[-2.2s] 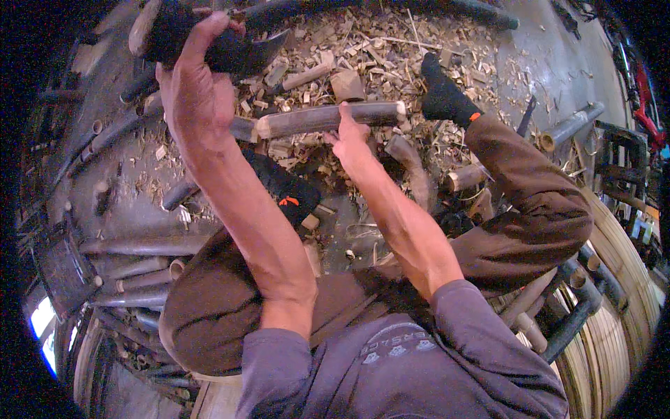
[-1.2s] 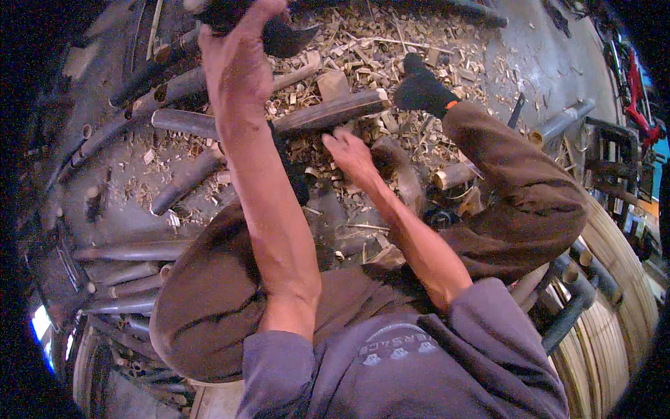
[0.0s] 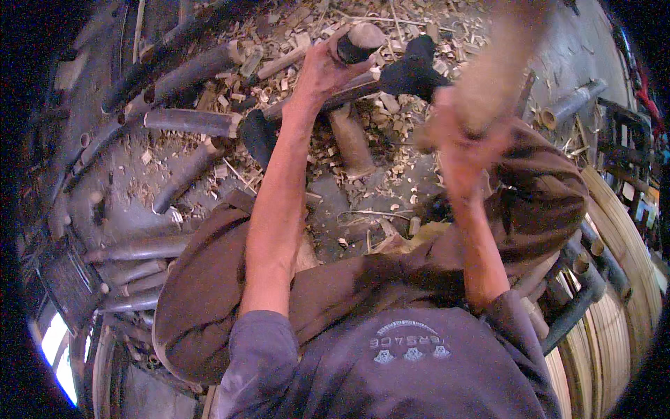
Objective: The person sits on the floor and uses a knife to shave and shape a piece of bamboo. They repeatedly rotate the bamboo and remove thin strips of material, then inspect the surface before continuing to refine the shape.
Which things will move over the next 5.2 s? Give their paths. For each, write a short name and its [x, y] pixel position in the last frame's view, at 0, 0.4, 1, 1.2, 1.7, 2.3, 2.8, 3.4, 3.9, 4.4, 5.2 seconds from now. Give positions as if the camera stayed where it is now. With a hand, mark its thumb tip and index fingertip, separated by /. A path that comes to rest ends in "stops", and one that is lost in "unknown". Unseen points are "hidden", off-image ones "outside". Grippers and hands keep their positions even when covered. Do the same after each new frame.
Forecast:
curved knife with black-wrapped handle: [351, 52] [291, 54] [307, 54] [323, 47] [362, 50] [362, 54] [354, 55] [346, 131] [328, 125] [303, 62] [304, 133]
rough wooden club mallet: [497, 68] [469, 61] [472, 83] [475, 81] [410, 51] [518, 54] [581, 60] [448, 77] [441, 73] [359, 31] [375, 164]
left hand: [368, 65]/[358, 37] [322, 53]/[312, 45] [330, 52]/[319, 48] [343, 51]/[328, 41] [379, 66]/[374, 39] [378, 71]/[376, 53] [366, 72]/[362, 52] [355, 134]/[366, 126] [335, 127]/[344, 115] [321, 74]/[319, 60] [317, 140]/[323, 128]
right hand: [431, 100]/[480, 78] [452, 107]/[486, 82] [461, 129]/[487, 108] [461, 126]/[487, 108] [426, 82]/[442, 71] [471, 68]/[506, 55] [531, 59]/[547, 57] [437, 127]/[475, 95] [427, 126]/[466, 97] [373, 67]/[411, 32] [375, 195]/[396, 155]

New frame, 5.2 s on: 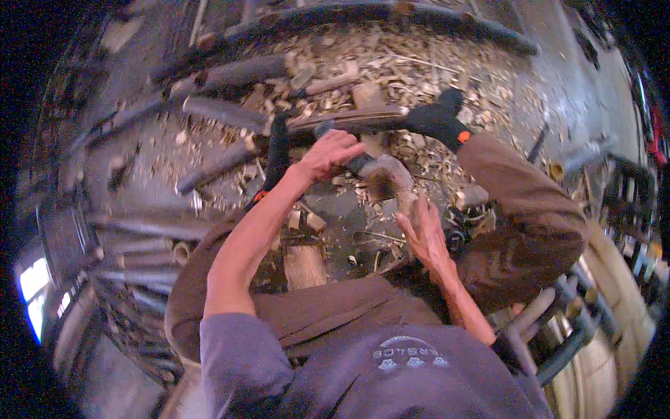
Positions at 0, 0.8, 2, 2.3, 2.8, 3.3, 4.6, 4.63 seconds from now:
curved knife with black-wrapped handle: [343, 149] [490, 136] [508, 198] [478, 228] [417, 204] [415, 186] [429, 139] [431, 140]
dark bamboo piece with trimmed ends: [349, 120] [361, 122] [383, 105] [411, 174] [406, 158] [406, 161] [406, 164] [409, 167]
rough wooden club mallet: [401, 189] [455, 173] stops
left hand: [354, 157]/[362, 148] [362, 115]/[359, 97] [408, 119]/[385, 97] [414, 168]/[416, 168] [391, 179]/[407, 185] [392, 184]/[407, 186] [402, 178]/[409, 174] [401, 177]/[408, 174]
right hand: [397, 214]/[421, 184] [519, 171]/[492, 153] [491, 236]/[504, 203] [472, 242]/[482, 213] [421, 221]/[435, 198] [416, 203]/[429, 187] [426, 138]/[429, 136] [435, 137]/[431, 138]

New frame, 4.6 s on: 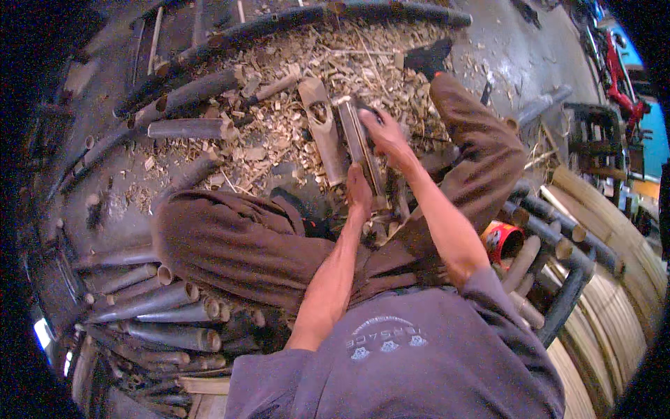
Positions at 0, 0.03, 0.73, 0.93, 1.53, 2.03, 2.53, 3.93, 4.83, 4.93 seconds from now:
curved knife with black-wrapped handle: [374, 118] [376, 119] [396, 183] [393, 171] [366, 120] [403, 169] [394, 171] [411, 129] [379, 105] [381, 99]
dark bamboo piece with trimmed ends: [360, 150] [364, 152] [363, 149] [364, 146] [364, 155] [373, 148] [374, 143] [371, 142] [378, 148] [378, 149]
left hand: [359, 162]/[366, 159] [358, 162]/[364, 160] [359, 164]/[368, 170] [364, 162]/[373, 170] [363, 161]/[368, 156] [376, 162]/[375, 177] [381, 160]/[375, 177] [366, 150]/[386, 158] [374, 159]/[391, 166] [373, 155]/[390, 162]
right hand: [370, 116]/[374, 117] [378, 114]/[376, 118] [407, 180]/[392, 191] [407, 168]/[392, 179] [371, 107]/[366, 117] [412, 157]/[403, 162] [402, 161]/[393, 161] [408, 137]/[418, 118] [378, 110]/[381, 93] [380, 104]/[386, 90]

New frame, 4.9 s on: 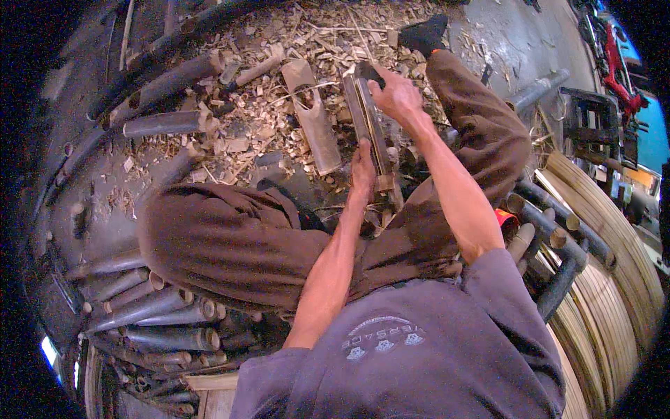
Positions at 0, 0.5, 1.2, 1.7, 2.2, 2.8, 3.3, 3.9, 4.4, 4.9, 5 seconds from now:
curved knife with black-wrapped handle: [372, 76] [378, 96] [426, 53] [416, 133] [395, 138] [361, 137] [354, 121] [383, 140] [382, 143] [363, 96] [360, 92]
dark bamboo piece with trimmed ends: [368, 131] [367, 126] [352, 93] [367, 129] [345, 130] [348, 121] [348, 122] [350, 125] [352, 123] [357, 129] [347, 129]
left hand: [363, 139]/[382, 145] [359, 137]/[370, 143] [359, 128]/[367, 119] [371, 133]/[369, 125] [349, 134]/[361, 138] [343, 136]/[352, 139] [350, 139]/[353, 138] [354, 138]/[355, 141] [359, 140]/[359, 146] [361, 138]/[353, 137] [346, 135]/[345, 139]
right hand: [370, 82]/[377, 66] [379, 106]/[382, 85] [426, 73]/[438, 52] [417, 146]/[425, 127] [394, 148]/[402, 125] [370, 154]/[375, 130] [357, 135]/[363, 118] [393, 133]/[388, 126] [392, 140]/[387, 134] [372, 83]/[370, 85] [364, 73]/[359, 77]

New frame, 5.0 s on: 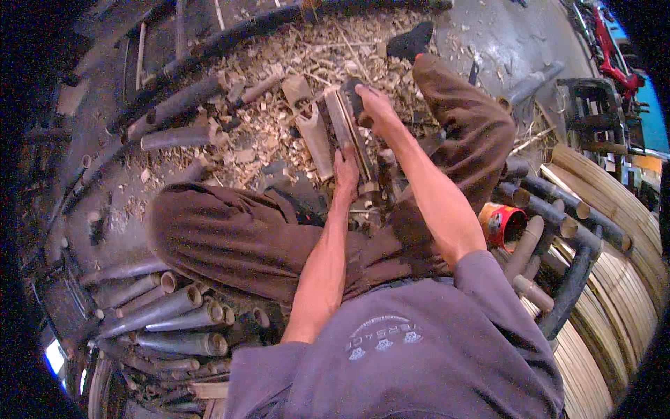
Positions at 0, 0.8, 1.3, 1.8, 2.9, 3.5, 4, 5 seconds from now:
curved knife with black-wrapped handle: [357, 102] [370, 136] [347, 101] [386, 122] [360, 123] [379, 98] [371, 125] [367, 144]
dark bamboo piece with trimmed ends: [349, 138] [351, 132] [350, 135] [354, 136] [348, 132] [353, 139] [265, 61] [139, 13]
left hand: [347, 143]/[348, 149] [347, 142]/[363, 144] [347, 141]/[359, 141] [353, 142]/[349, 155] [341, 153]/[356, 142] [354, 143]/[347, 156] [258, 48]/[247, 47] [114, 3]/[130, 5]
right hand: [358, 84]/[356, 89] [378, 154]/[380, 131] [348, 107]/[352, 91] [379, 130]/[390, 107] [365, 108]/[361, 115] [386, 81]/[374, 94] [361, 130]/[371, 124] [294, 134]/[299, 134]

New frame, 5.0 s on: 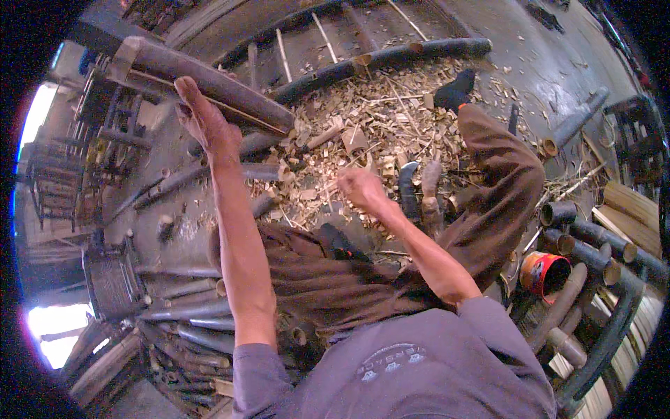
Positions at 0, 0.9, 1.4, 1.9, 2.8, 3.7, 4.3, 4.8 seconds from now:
dark bamboo piece with trimmed ends: [204, 86] [389, 134] [409, 93] [402, 97] [387, 105] [387, 106] [383, 111] [350, 146]
plain brown bamboo length: hidden hidden [258, 295] [258, 295] [260, 317] [236, 233] [313, 168] [324, 145]
left hand: [183, 81]/[196, 76] [205, 231]/[197, 223] [309, 248]/[314, 250] [276, 289]/[278, 294] [301, 316]/[296, 313] [265, 260]/[268, 255] [324, 192]/[323, 198] [335, 168]/[337, 175]
right hand: [338, 180]/[344, 180] [388, 156]/[395, 158] [435, 117]/[437, 114] [470, 118]/[468, 108] [467, 142]/[467, 128] [386, 139]/[385, 133] [380, 139]/[391, 133] [358, 179]/[361, 177]

